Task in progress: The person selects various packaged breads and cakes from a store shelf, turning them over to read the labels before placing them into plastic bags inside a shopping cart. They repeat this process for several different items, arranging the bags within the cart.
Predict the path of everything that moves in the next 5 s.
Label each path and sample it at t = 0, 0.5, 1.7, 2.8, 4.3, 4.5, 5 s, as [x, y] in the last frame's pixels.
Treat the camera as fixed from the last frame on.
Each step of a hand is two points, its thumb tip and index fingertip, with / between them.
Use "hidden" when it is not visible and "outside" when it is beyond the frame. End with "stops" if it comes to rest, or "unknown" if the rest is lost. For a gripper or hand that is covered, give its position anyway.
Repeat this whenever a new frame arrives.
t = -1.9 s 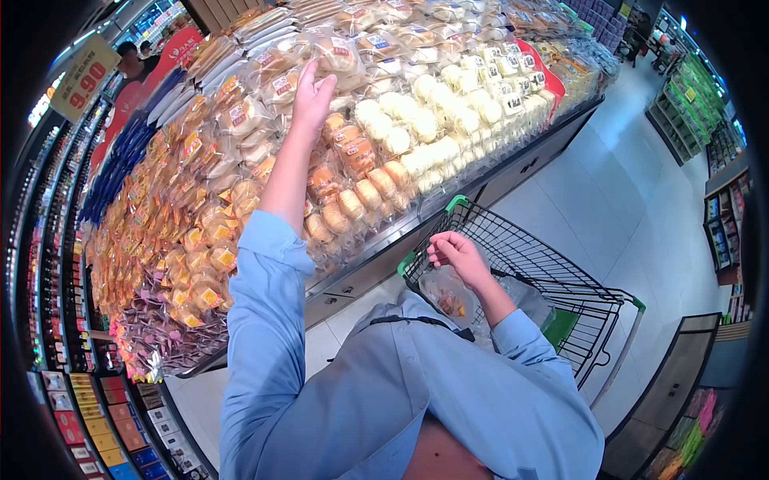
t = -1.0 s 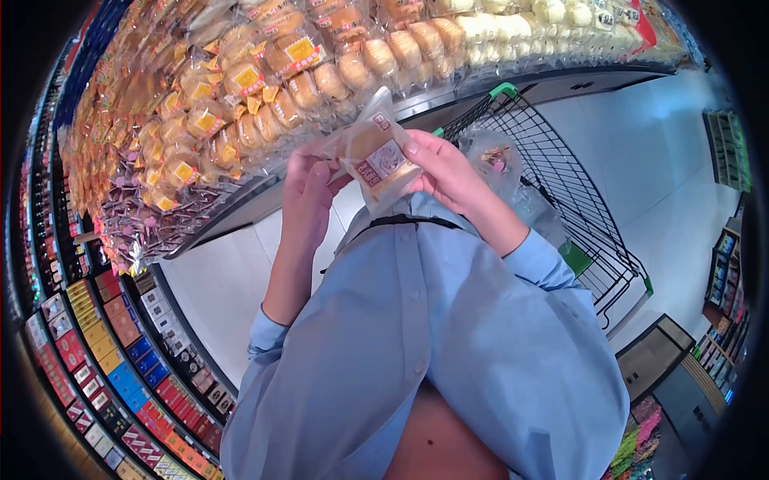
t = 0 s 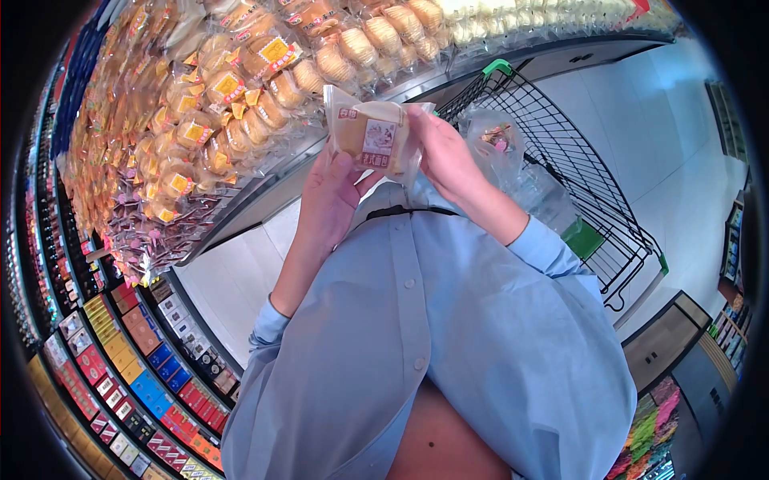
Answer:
packaged bread with red label: [371, 136] [371, 140] [513, 137] [472, 177] hidden hidden hidden
clear plastic bag of brown breads: [471, 176] [471, 176] [471, 176] [468, 166] [466, 163] [463, 161] [456, 154]
left hand: [341, 151]/[356, 130] [336, 148]/[358, 128] [453, 146]/[451, 134] [447, 170]/[441, 153] [406, 163]/[404, 156] [363, 196]/[359, 190] [342, 238]/[340, 237]
right hand: [416, 108]/[385, 120] [416, 107]/[388, 122] [522, 139]/[515, 129] [470, 187]/[482, 171] [477, 190]/[479, 205] [468, 194]/[474, 203] [440, 178]/[448, 170]

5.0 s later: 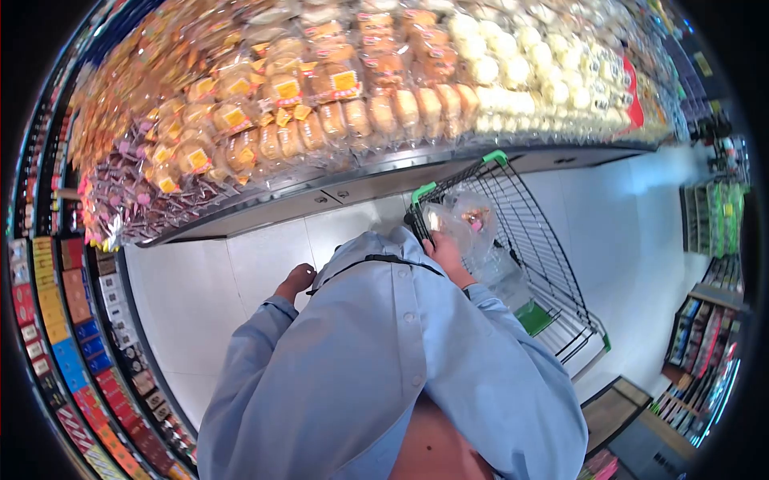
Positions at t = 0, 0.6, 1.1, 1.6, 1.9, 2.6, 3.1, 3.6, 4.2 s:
left hand: [316, 273]/[313, 272] [311, 277]/[307, 276] [314, 274]/[311, 272] [318, 274]/[314, 272] [320, 274]/[315, 272] [321, 273]/[316, 271] [325, 272]/[320, 270] [328, 268]/[325, 265] [335, 266]/[333, 264]
right hand: [425, 241]/[432, 236] [424, 239]/[429, 237] [425, 238]/[429, 237] [428, 236]/[431, 234] [429, 234]/[434, 233] [445, 233]/[445, 226] [460, 257]/[458, 252] [457, 251]/[464, 248] [461, 256]/[475, 250]

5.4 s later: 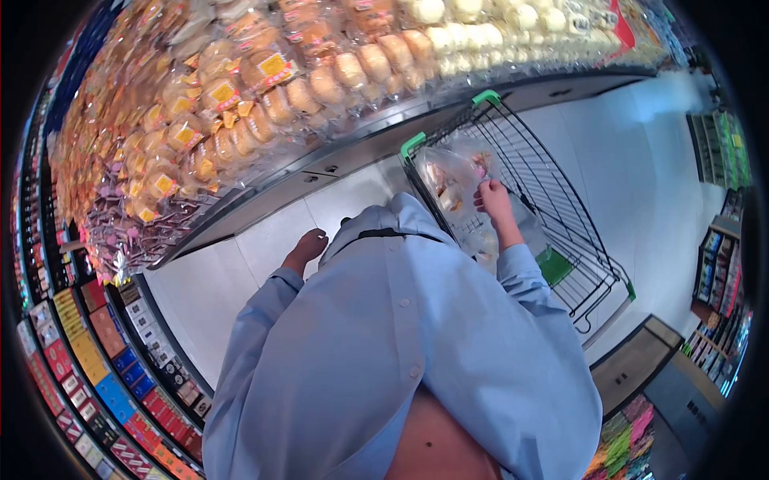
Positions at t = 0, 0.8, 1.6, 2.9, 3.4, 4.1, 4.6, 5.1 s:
clear plastic bag of brown breads: [447, 182] [452, 170] [461, 175] [453, 178] stops
left hand: [328, 239]/[325, 236] [302, 275]/[303, 278] [304, 257]/[304, 255] [323, 238]/[322, 237] [335, 227]/[332, 225] [323, 226]/[323, 224] [317, 225]/[318, 224] [444, 235]/[444, 233]
right hand: [480, 182]/[477, 189] [424, 199]/[435, 197] [427, 198]/[438, 199] [445, 209]/[445, 200] [447, 214]/[450, 199] [477, 254]/[501, 245] [483, 277]/[496, 276] [507, 271]/[509, 269]

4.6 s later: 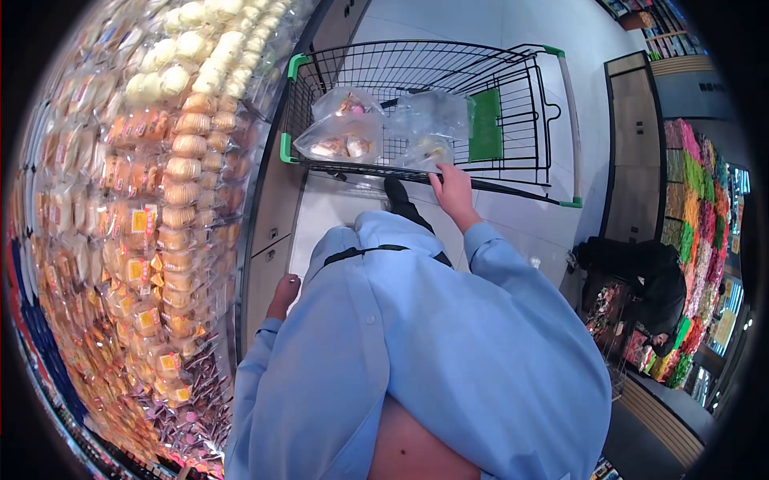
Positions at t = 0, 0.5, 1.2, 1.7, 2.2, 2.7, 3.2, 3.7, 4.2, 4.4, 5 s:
clear plastic bag of pale cakes: [429, 152] [423, 156] [432, 155] [429, 139] [432, 136] [437, 123] [438, 90] stops
black wire shopping cart with green trim: [427, 124] [427, 124] [427, 124] [427, 124] [427, 124] [437, 124] [441, 102] [447, 93] [452, 78] [453, 71] [451, 64]
left hand: [297, 279]/[298, 278] [365, 184]/[365, 184] [418, 164]/[408, 161] [408, 150]/[408, 138] [400, 162]/[394, 157] [409, 152]/[405, 135] [416, 145]/[404, 125] [407, 138]/[399, 116] [383, 103]/[379, 90] [339, 74]/[336, 62] [244, 24]/[218, 5]
right hand: [432, 177]/[441, 165] [450, 154]/[451, 151] [469, 146]/[467, 144] [468, 145]/[467, 142] [468, 142]/[466, 140] [458, 179]/[452, 164] [467, 161]/[463, 149] [464, 144]/[462, 135] [427, 117]/[427, 110] [418, 105]/[420, 103] [384, 76]/[388, 74]

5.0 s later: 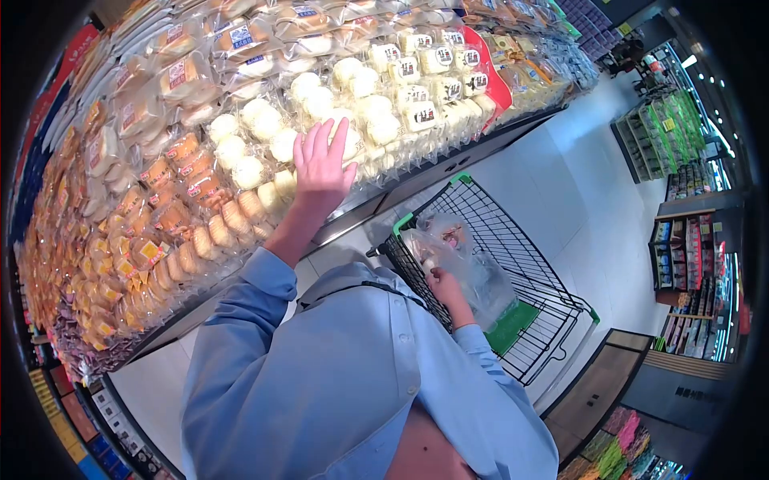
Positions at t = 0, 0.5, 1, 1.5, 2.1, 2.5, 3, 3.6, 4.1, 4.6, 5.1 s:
wrapped round white bun: [345, 144] [344, 148] [421, 213] [426, 227] [484, 260] [482, 312] [475, 305] hidden hidden hidden hidden
clear plastic bag of pale cakes: [450, 337] [450, 337] [450, 337] [450, 337] [450, 337] [489, 292] [477, 295] stops
black wire shopping cart with green trim: [493, 282] [495, 268] [491, 291] [491, 291] [491, 291] [491, 291] [491, 291] [491, 291] [491, 291] [502, 273] [504, 265]
left hand: [351, 164]/[345, 123] [350, 163]/[337, 121] [425, 235]/[410, 186] [421, 236]/[420, 212] [462, 259]/[460, 250] [470, 305]/[468, 298] [460, 302]/[461, 292] [454, 298]/[453, 285] [459, 278]/[455, 268] [415, 249]/[413, 241] [438, 142]/[440, 113]
right hand: [428, 277]/[433, 272] [433, 250]/[433, 247] [434, 207]/[409, 216] [436, 231]/[432, 217] [493, 259]/[486, 252] [479, 312]/[481, 305] [486, 301]/[481, 305] [470, 329]/[469, 330] [471, 318]/[471, 320] [440, 288]/[442, 288] [441, 262]/[441, 262]

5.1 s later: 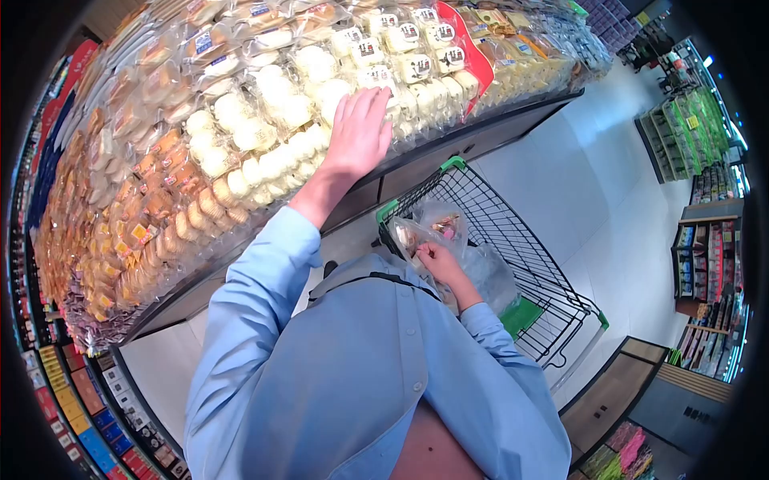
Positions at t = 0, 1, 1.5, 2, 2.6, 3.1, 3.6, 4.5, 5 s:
wrapped square white cake with label: [383, 94] [383, 86] [387, 83] [413, 224] [404, 222] [432, 246] [482, 294] [450, 299] hidden
black wire shopping cart with green trim: [493, 262] [495, 264] [495, 264] [505, 285] [505, 285] [505, 285] [505, 285] [505, 285] [507, 292]
left hand: [388, 124]/[386, 92] [386, 102]/[392, 79] [392, 100]/[404, 68] [414, 235]/[410, 178] [398, 216]/[403, 208] [420, 250]/[426, 230] [466, 286]/[471, 268] [444, 291]/[449, 278] [419, 278]/[428, 270]
right hand: [419, 254]/[420, 254] [415, 264]/[415, 262] [413, 267]/[412, 264] [440, 227]/[428, 219] [430, 228]/[424, 220] [444, 256]/[436, 241] [490, 300]/[488, 289] [450, 307]/[456, 298] [446, 316]/[451, 316]

